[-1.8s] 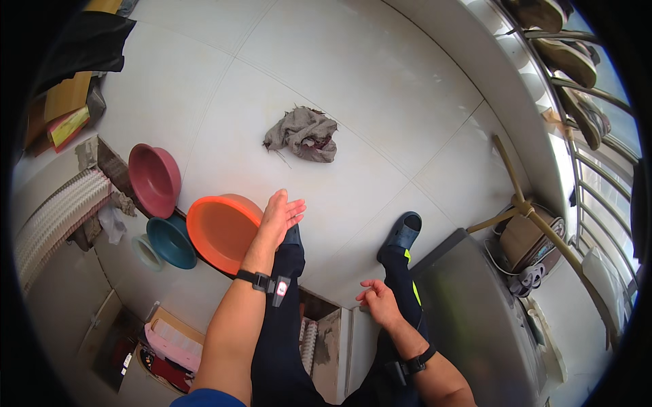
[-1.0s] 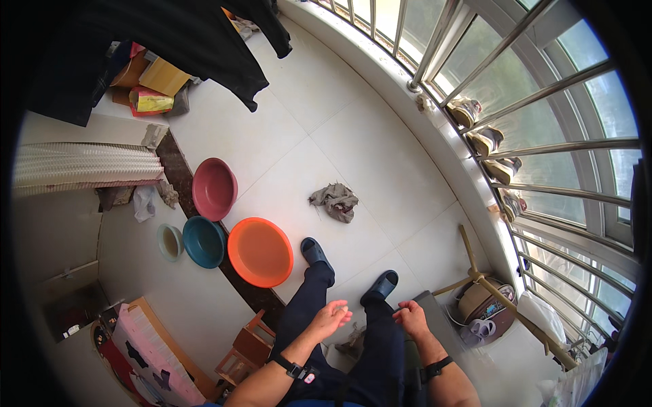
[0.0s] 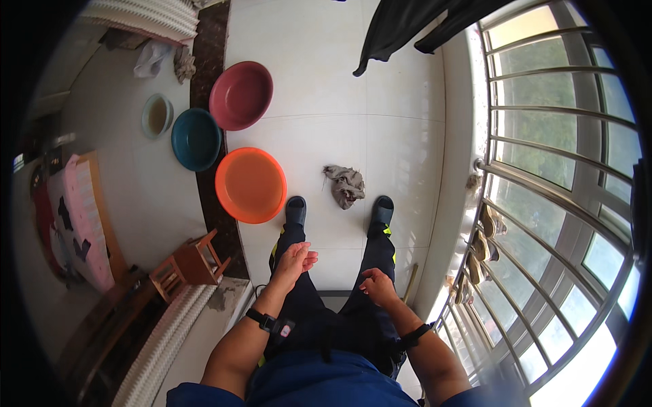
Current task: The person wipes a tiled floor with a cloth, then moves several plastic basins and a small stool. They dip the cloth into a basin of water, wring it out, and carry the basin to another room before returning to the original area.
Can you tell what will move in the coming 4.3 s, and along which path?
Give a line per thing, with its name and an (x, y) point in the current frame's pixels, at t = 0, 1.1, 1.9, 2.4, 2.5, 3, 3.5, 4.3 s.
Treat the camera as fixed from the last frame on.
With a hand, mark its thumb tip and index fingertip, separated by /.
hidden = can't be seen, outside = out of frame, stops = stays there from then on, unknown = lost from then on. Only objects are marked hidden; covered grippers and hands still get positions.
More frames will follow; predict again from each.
grey cleaning cloth: (345, 185) (345, 185) (334, 190) (278, 223) (269, 226) (273, 235) (329, 210) (354, 201)
left hand: (306, 244)/(311, 244) (330, 264)/(334, 263) (308, 254)/(316, 250) (281, 260)/(290, 254) (276, 261)/(285, 255) (269, 266)/(275, 259) (280, 259)/(287, 253) (296, 250)/(302, 247)
right hand: (367, 277)/(365, 272) (367, 215)/(369, 204) (325, 201)/(336, 185) (270, 226)/(272, 216) (267, 231)/(265, 217) (280, 241)/(271, 234) (334, 217)/(330, 217) (354, 224)/(358, 219)

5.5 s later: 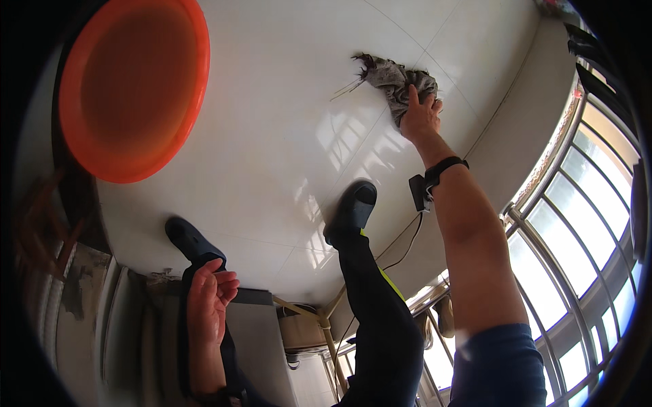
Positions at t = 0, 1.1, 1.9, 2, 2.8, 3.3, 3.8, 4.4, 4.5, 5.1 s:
grey cleaning cloth: (400, 86) (389, 97) (389, 97) (393, 92) (482, 52) (487, 34) outside (406, 71) (430, 74) (486, 27)
left hand: (207, 277)/(217, 263) (494, 327)/(479, 301) (447, 189)/(438, 181) (458, 175)/(451, 168) (482, 147)/(465, 150) (476, 165)/(459, 165) (481, 164)/(472, 164) (476, 160)/(468, 159) (474, 158)/(464, 157) (496, 151)/(482, 147)
right hand: (413, 115)/(413, 86) (493, 227)/(490, 201) (389, 130)/(384, 110) (405, 120)/(399, 105) (483, 66)/(490, 61) (489, 22)/(497, 28) (446, 15)/outside (410, 102)/(403, 97) (437, 99)/(430, 96) (479, 45)/(487, 34)

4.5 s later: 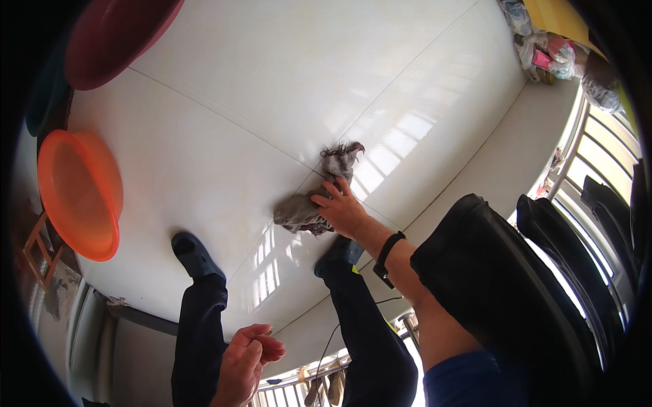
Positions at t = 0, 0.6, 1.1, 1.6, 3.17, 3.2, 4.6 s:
grey cleaning cloth: (319, 197) (408, 131) (424, 124) (401, 126) (290, 219) stops
pink plastic basin: (119, 37) (119, 37) (119, 37) (119, 37) (119, 37) (119, 37) (158, 16)
left hand: (255, 339)/(264, 327) (257, 349)/(269, 331) (254, 331)/(260, 314) (277, 319)/(287, 307) (260, 310)/(272, 293) (259, 311)/(272, 293) (223, 303)/(237, 286)
right hand: (332, 216)/(325, 212) (404, 148)/(424, 131) (415, 137)/(432, 115) (374, 140)/(394, 118) (231, 126)/(243, 118) (216, 109)/(229, 101) (217, 62)/(214, 29)

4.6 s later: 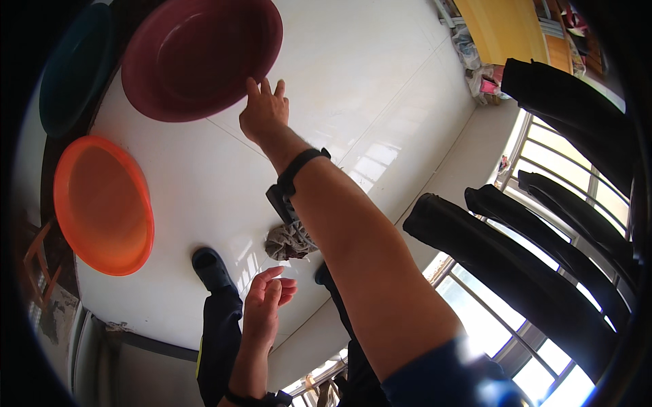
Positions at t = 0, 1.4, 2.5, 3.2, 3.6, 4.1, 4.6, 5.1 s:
pink plastic basin: (202, 56) (356, 148) (392, 166) stops
left hand: (277, 280)/(281, 270) (303, 275)/(303, 267) (305, 274)/(306, 266) (264, 300)/(265, 295) (246, 329)/(248, 323) (201, 372)/(205, 363) (85, 182)/(97, 185) (170, 239)/(190, 235)
right hand: (257, 108)/(253, 81) (336, 204)/(344, 196) (372, 219)/(379, 216) (308, 288)/(309, 278) (328, 319)/(327, 306) (382, 324)/(380, 312) (329, 328)/(326, 322) (284, 270)/(284, 264)

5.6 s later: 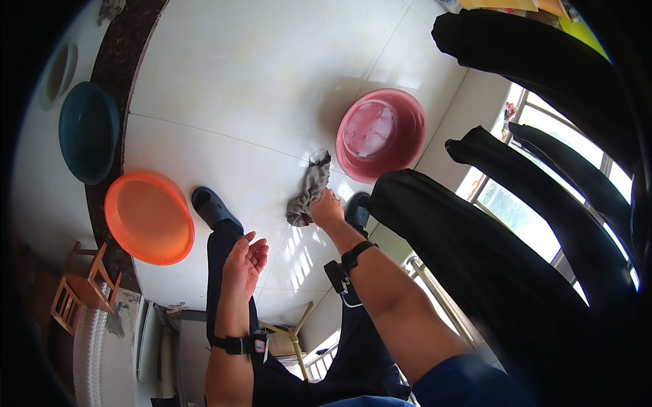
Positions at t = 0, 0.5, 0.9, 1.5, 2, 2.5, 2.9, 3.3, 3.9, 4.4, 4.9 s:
teal plastic basin: (89, 132) (89, 132) (89, 132) (89, 136) (89, 128) (82, 160) (171, 115) (293, 65) (355, 43) (380, 37) (376, 35)
left hand: (244, 240)/(253, 235) (188, 189)/(194, 186) (119, 167)/(126, 168) (102, 165)/(109, 165) (100, 171)/(104, 169) (103, 225)/(108, 215) (159, 183)/(167, 178) (253, 100)/(253, 102) (325, 60)/(299, 51) (341, 65)/(330, 46) (303, 190)/(302, 179)
right hand: (315, 201)/(324, 192) (332, 214)/(335, 209) (331, 224)/(331, 221) (312, 222)/(312, 216) (314, 234)/(313, 228) (317, 250)/(314, 240) (326, 269)/(325, 261) (362, 297)/(358, 293) (374, 291)/(371, 288) (374, 284)/(371, 281) (360, 293)/(357, 290)

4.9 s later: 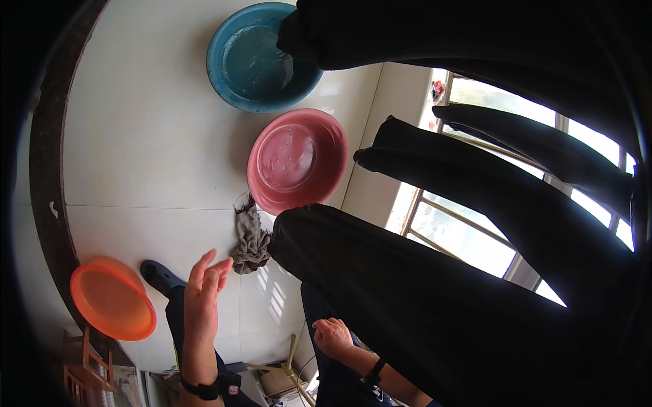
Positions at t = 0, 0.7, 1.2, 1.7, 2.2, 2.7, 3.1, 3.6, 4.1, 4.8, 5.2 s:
pink plastic basin: (297, 162) (297, 162) (297, 162) (297, 162) (297, 162) (297, 162) (302, 163) (298, 165) (274, 167) stops
teal plastic basin: (264, 57) (264, 57) (264, 57) (264, 57) (258, 62) (244, 76) (244, 76) (244, 76) (244, 76) (256, 76) (261, 75)
left hand: (212, 268)/(214, 251) (207, 278)/(209, 264) (195, 278)/(197, 263) (175, 285)/(180, 269) (181, 284)/(183, 270) (185, 276)/(190, 262) (185, 276)/(190, 262) (189, 276)/(193, 263) (182, 280)/(187, 267) (188, 276)/(192, 265) (183, 279)/(186, 267)
right hand: (319, 329)/(315, 327) (244, 323)/(242, 317) (233, 285)/(230, 278) (230, 127)/(232, 114) (240, 120)/(246, 101) (223, 214)/(219, 194) (254, 206)/(253, 185) (260, 200)/(261, 182) (247, 124)/(253, 100) (259, 115)/(273, 119) (255, 108)/(270, 114)

